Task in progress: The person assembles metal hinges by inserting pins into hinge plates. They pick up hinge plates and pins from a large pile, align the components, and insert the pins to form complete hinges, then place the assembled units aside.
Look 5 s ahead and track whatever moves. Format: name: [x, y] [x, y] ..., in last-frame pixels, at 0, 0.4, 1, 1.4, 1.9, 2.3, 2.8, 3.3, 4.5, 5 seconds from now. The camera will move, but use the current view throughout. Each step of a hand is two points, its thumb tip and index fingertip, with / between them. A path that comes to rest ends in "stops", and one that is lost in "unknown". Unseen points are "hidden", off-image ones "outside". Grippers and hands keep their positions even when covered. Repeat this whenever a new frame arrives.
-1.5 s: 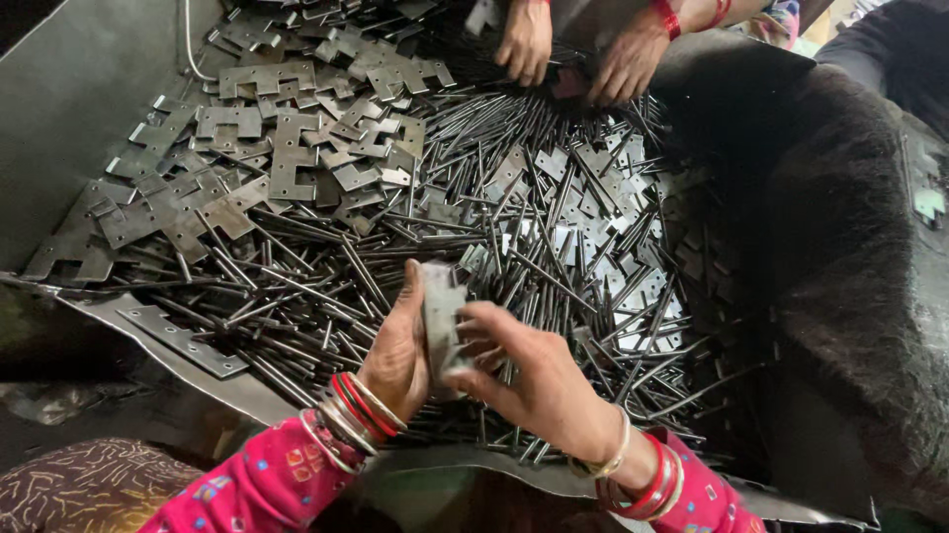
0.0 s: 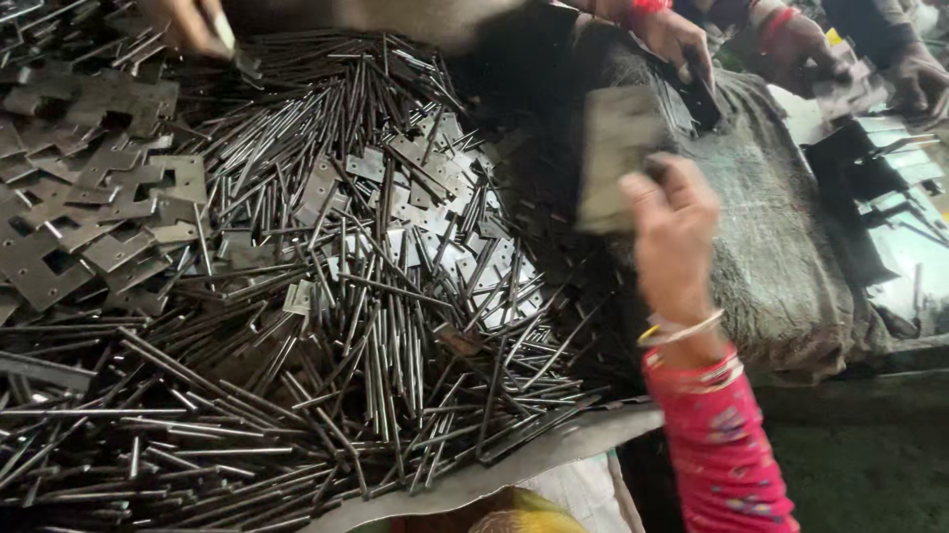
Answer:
steel hinge with pin: [620, 155] [719, 186] [734, 189] stops
notched steel hinge plate with pin: hidden [90, 302] [91, 255] [132, 329] [84, 368] [227, 447] [114, 424] [186, 438] [385, 293] [801, 208]
notched steel hinge plate: hidden hidden hidden [403, 189] [364, 329] [383, 309] [375, 320] [293, 382] hidden hidden
right hand: [632, 180]/[640, 161] [740, 185]/[765, 182] [412, 241]/[407, 206] [410, 255]/[407, 239] [419, 342]/[429, 327] [392, 341]/[397, 288] [384, 322]/[387, 314] [351, 365]/[339, 354] [422, 295]/[414, 284] [790, 231]/[800, 225]

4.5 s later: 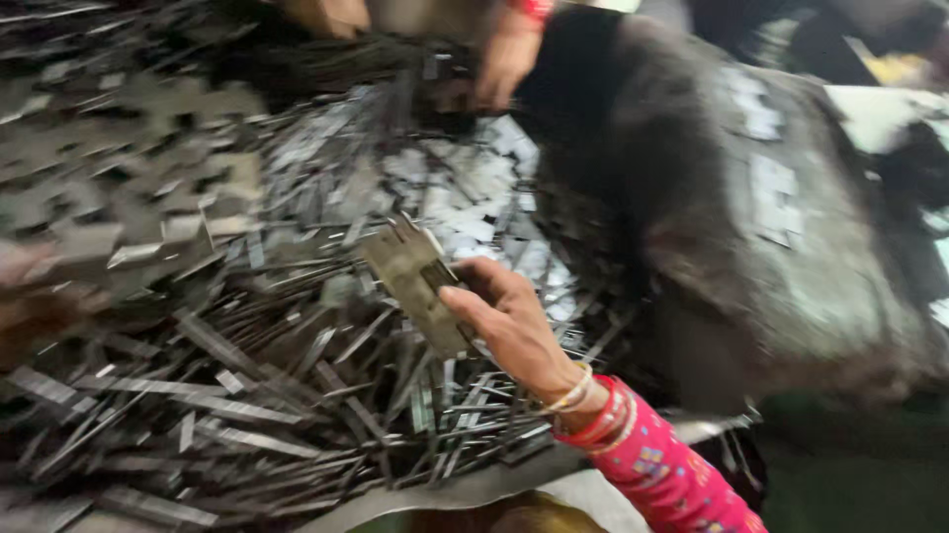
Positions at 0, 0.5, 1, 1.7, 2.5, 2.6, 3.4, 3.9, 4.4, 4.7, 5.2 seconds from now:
notched steel hinge plate with pin: [418, 284] [831, 207] [825, 178] [784, 212] [784, 212] [784, 212] [784, 212] hidden hidden hidden hidden
notched steel hinge plate with pin: hidden hidden hidden [196, 358] [254, 364] [240, 353] [194, 325] [211, 338] [213, 321] outside [165, 410]
notched steel hinge plate: hidden hidden hidden hidden [378, 215] [373, 162] [438, 302] [432, 299] [391, 324] [397, 303] [327, 344]
right hand: [448, 292]/[441, 281] [821, 232]/[832, 225] [803, 186]/[852, 171] [415, 246]/[419, 225] [413, 227]/[415, 224] [425, 200]/[428, 194] [443, 281]/[433, 255] [447, 280]/[442, 265] [422, 328]/[418, 305] [432, 317]/[432, 302] [369, 376]/[355, 339]

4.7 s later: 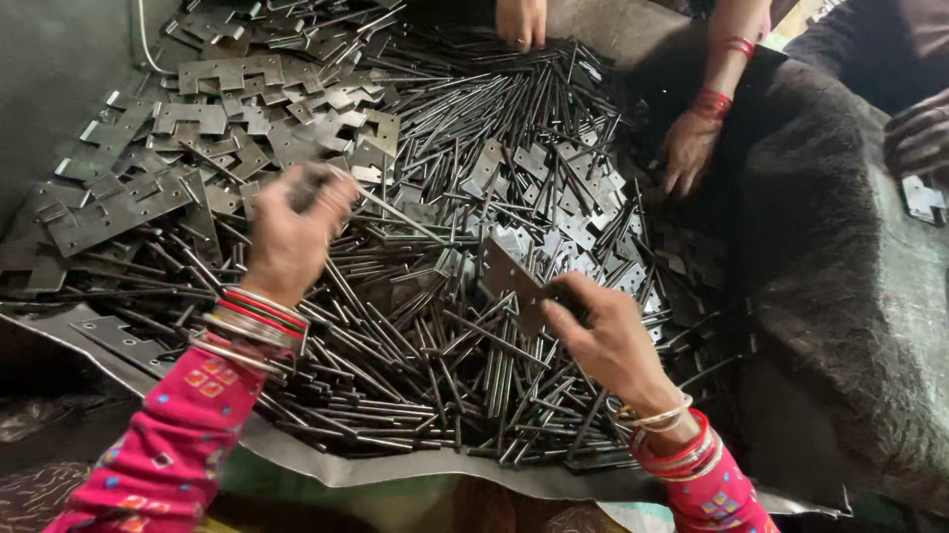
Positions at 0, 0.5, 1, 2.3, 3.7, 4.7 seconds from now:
notched steel hinge plate with pin: [311, 185] [423, 292] [456, 315] [888, 261] [906, 274] hidden
notched steel hinge plate: [519, 286] [458, 300] hidden hidden hidden hidden
notched steel hinge plate with pin: hidden hidden hidden hidden [508, 335] [566, 306]
notched steel hinge plate: hidden hidden hidden hidden [416, 290] [375, 239]
left hand: [348, 187]/[348, 192] [417, 251]/[455, 263] [459, 258]/[479, 273] [298, 137]/[317, 165] [411, 319]/[392, 299] [378, 254]/[363, 259]
right hand: [548, 308]/[550, 295] [491, 339]/[488, 303] [500, 339]/[492, 310] [900, 277]/[944, 276] [501, 366]/[504, 340] [594, 290]/[603, 273]

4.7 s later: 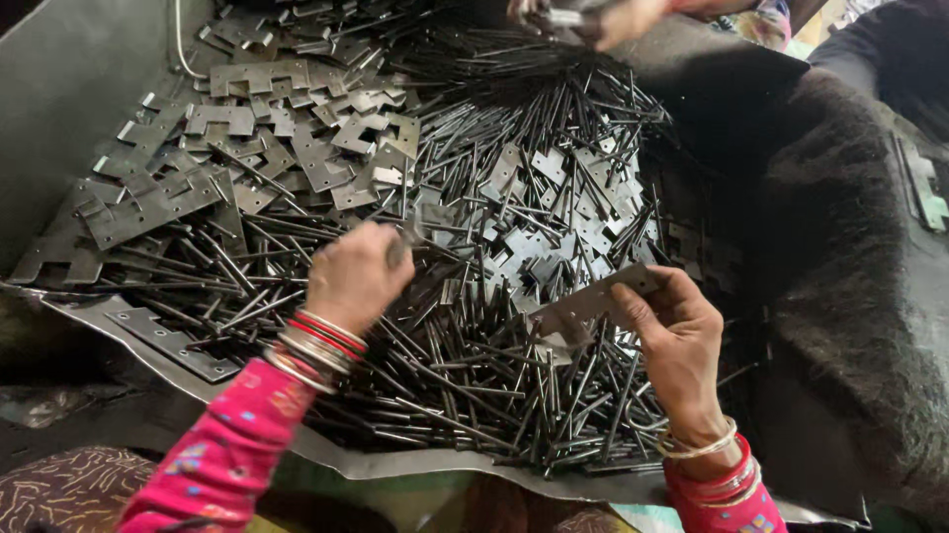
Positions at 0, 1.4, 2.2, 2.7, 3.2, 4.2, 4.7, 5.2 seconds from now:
notched steel hinge plate with pin: [593, 308] [446, 318] [540, 282] outside outside hidden hidden hidden
U-shaped metal rod: hidden hidden hidden hidden hidden [817, 350] [531, 193] [572, 221]
left hand: [407, 254]/[391, 259] [376, 213]/[364, 214] [285, 163]/[303, 179] unknown
right hand: [620, 293]/[629, 276] [484, 327]/[472, 298] [558, 301]/[545, 277] outside [694, 404]/[684, 364] outside/[947, 265] [572, 108]/[572, 119] [586, 172]/[587, 189]

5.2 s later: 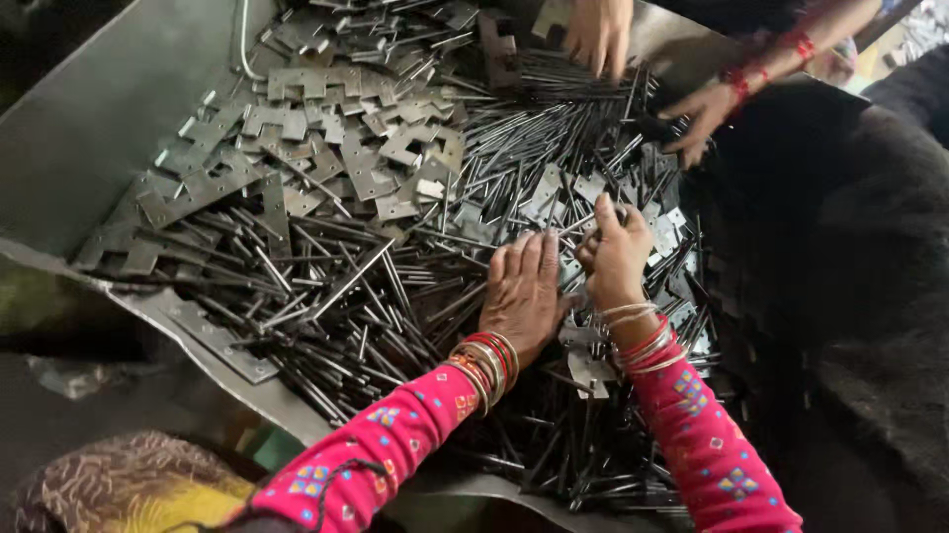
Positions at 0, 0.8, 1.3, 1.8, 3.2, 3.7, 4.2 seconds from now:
U-shaped metal rod: [586, 252] [809, 215] [582, 260] [726, 249] [690, 262] [695, 291] [762, 367]
left hand: [566, 295]/[548, 234] [782, 254]/[785, 148] [596, 306]/[569, 251] [707, 258]/[711, 217] [654, 256]/[674, 213] [610, 333]/[601, 220] [511, 321]/[510, 283]
right hand: [605, 203]/[604, 220] [897, 192]/[876, 243] [622, 193]/[612, 208] [816, 212]/[797, 229] [792, 207]/[759, 223] [869, 259]/[812, 269] [938, 304]/[904, 322]

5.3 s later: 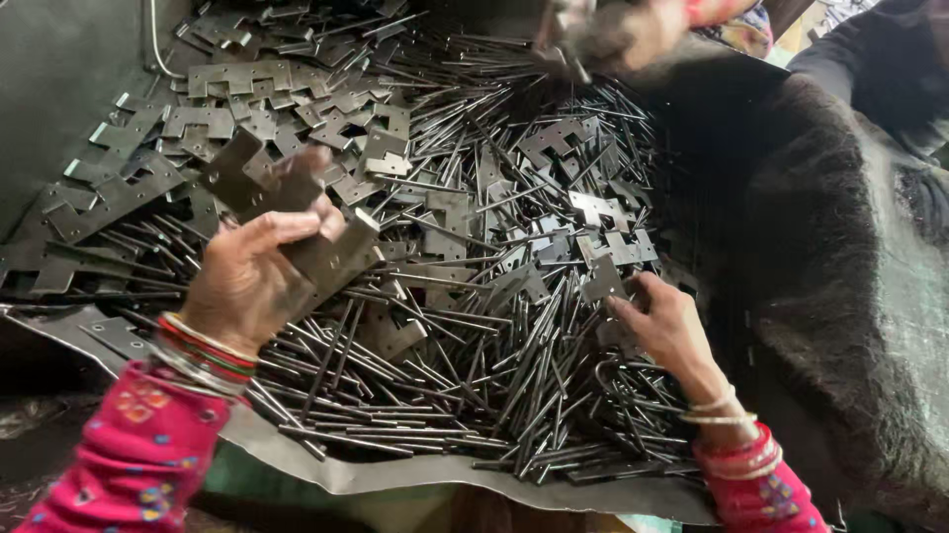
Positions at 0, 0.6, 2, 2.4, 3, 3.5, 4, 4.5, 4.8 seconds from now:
notched steel hinge plate: [289, 215] [315, 274] hidden hidden hidden hidden hidden hidden hidden
steel hinge with pin: hidden [457, 315] [564, 326] outside [937, 311] stops
notched steel hinge plate with pin: hidden hidden hidden [327, 256] [331, 227] [436, 289] [458, 289] [343, 255] [402, 293]
notched steel hinge plate: [617, 247] [617, 247] [617, 247] [617, 247] [618, 255] [594, 264] [604, 296] [397, 388] [397, 388]
left hand: [311, 215]/[316, 152] [435, 306]/[435, 303] [428, 295]/[419, 269] [325, 285]/[304, 247] [344, 226]/[334, 222] [449, 305]/[439, 285] [461, 308]/[454, 289] [359, 233]/[376, 228] [423, 281]/[438, 272]
right hand: [612, 301]/[626, 291] [600, 303]/[614, 299] [589, 347]/[577, 335] outside [629, 277]/[635, 258] [610, 279]/[604, 257] [615, 330]/[597, 279] [560, 271]/[538, 250] [559, 274]/[550, 264]

